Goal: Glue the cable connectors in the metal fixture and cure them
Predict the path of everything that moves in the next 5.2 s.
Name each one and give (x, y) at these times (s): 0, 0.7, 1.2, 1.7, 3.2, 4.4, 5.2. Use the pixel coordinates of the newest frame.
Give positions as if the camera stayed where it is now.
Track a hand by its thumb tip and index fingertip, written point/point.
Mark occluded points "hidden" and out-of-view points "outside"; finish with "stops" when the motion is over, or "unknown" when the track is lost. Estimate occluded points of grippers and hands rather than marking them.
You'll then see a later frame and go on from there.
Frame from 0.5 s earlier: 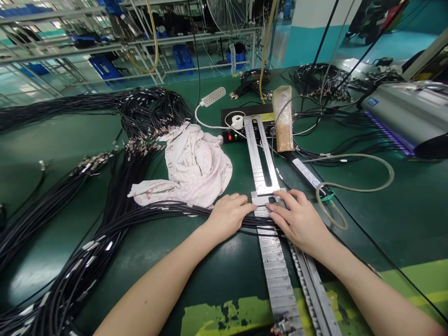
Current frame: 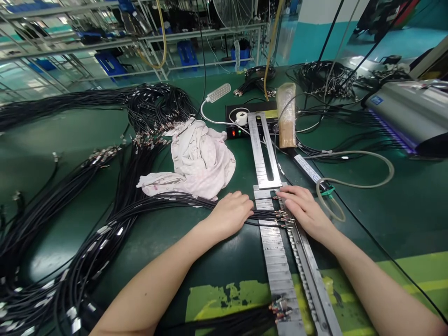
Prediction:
left hand: (252, 212)/(249, 214) (245, 200)/(241, 209) (243, 201)/(242, 209) (242, 202)/(242, 210) (252, 213)/(248, 218) (256, 204)/(254, 210) (248, 212)/(256, 212)
right hand: (286, 202)/(275, 197) (293, 198)/(286, 189) (291, 201)/(285, 193) (292, 201)/(283, 195) (295, 206)/(277, 202) (299, 209)/(280, 204) (292, 212)/(272, 209)

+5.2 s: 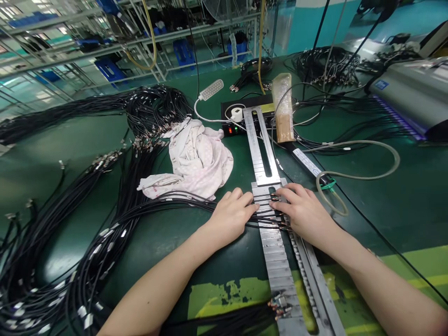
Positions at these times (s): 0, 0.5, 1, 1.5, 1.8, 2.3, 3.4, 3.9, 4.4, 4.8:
left hand: (246, 209)/(254, 208) (253, 213)/(249, 218) (252, 208)/(246, 217) (251, 208)/(246, 216) (253, 209)/(248, 216) (252, 210)/(254, 210) (254, 217)/(267, 210) (255, 223)/(251, 221) (255, 212)/(252, 219) (255, 214)/(251, 220)
right hand: (291, 208)/(271, 206) (297, 201)/(277, 194) (298, 202)/(280, 195) (300, 204)/(280, 197) (300, 206)/(279, 199) (294, 210)/(278, 207) (296, 206)/(277, 203) (296, 210)/(280, 208) (294, 211)/(282, 209) (296, 219)/(271, 216)

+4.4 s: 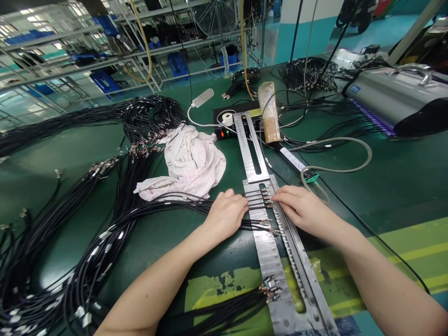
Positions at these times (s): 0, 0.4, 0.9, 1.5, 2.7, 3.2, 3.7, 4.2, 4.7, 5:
left hand: (247, 206)/(244, 213) (246, 207)/(244, 214) (247, 213)/(249, 213) (239, 219)/(235, 223) (243, 212)/(243, 217) (245, 211)/(244, 217) (246, 219)/(254, 214) (244, 222)/(249, 220) (246, 229)/(244, 234) (248, 218)/(247, 224)
right hand: (281, 202)/(271, 201) (285, 210)/(261, 209) (280, 210)/(264, 209) (281, 202)/(263, 200) (286, 201)/(269, 198) (286, 206)/(269, 205) (283, 213)/(262, 215) (280, 209)/(262, 214) (286, 201)/(269, 198) (286, 203)/(270, 201)

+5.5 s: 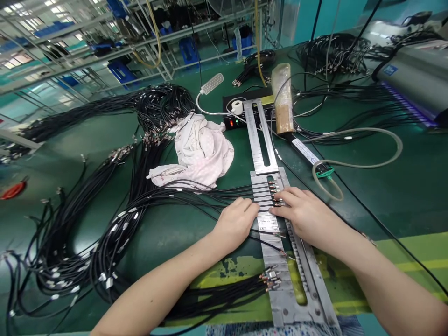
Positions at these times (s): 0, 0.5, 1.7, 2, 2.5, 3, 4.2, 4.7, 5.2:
left hand: (254, 212)/(256, 213) (251, 220)/(256, 215) (249, 212)/(246, 219) (248, 211)/(246, 219) (245, 219)/(260, 215) (248, 228)/(255, 223) (248, 220)/(247, 227) (247, 224)/(250, 235) (253, 231)/(258, 226)
right hand: (295, 212)/(271, 212) (291, 213)/(273, 212) (306, 214)/(284, 209) (305, 215)/(283, 210) (298, 220)/(272, 217) (295, 214)/(273, 216) (304, 216)/(284, 210) (301, 223)/(275, 221) (286, 224)/(273, 222)

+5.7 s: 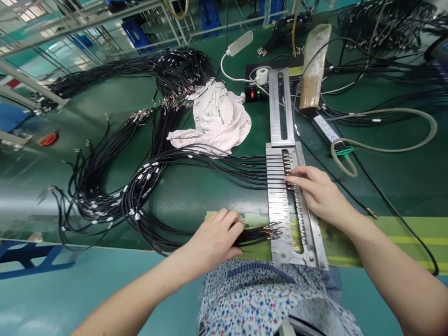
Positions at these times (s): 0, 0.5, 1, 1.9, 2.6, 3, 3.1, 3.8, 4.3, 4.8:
bundle of black cables with metal connectors: (175, 242) (190, 226) (191, 222) (189, 218) (186, 213) (185, 223) stops
left hand: (245, 244)/(242, 231) (273, 227)/(269, 221) (266, 191)/(266, 195) (268, 191)/(263, 197) (261, 198)/(272, 193) (262, 210)/(265, 208) (263, 215)/(261, 218) (260, 199)/(259, 205) (254, 197)/(251, 204) (257, 197)/(264, 198)
right hand: (306, 186)/(285, 180) (316, 177)/(299, 171) (319, 178)/(302, 172) (314, 183)/(298, 178) (300, 197)/(286, 195) (319, 191)/(298, 187) (329, 187)/(308, 182) (318, 196)/(299, 194) (322, 195)/(301, 193) (313, 200)/(290, 198)

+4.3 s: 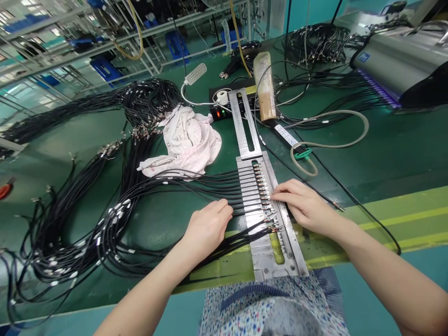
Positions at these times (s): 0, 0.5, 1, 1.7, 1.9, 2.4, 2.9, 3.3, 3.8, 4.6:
bundle of black cables with metal connectors: (155, 260) (156, 259) (156, 255) (155, 265) (158, 265) (160, 259) (162, 254) (159, 261) stops
left hand: (229, 214)/(228, 221) (232, 213)/(241, 212) (234, 218)/(246, 211) (231, 220)/(232, 226) (234, 219)/(236, 223) (237, 219)/(239, 224) (238, 224)/(248, 215) (241, 234)/(243, 233) (236, 225)/(238, 230) (236, 222)/(237, 227)
right hand: (288, 199)/(270, 201) (283, 205)/(263, 207) (276, 206)/(262, 210) (285, 201)/(272, 210) (286, 199)/(270, 202) (285, 209)/(263, 214) (279, 211)/(263, 215) (281, 205)/(263, 210) (285, 202)/(265, 204) (287, 200)/(269, 203)

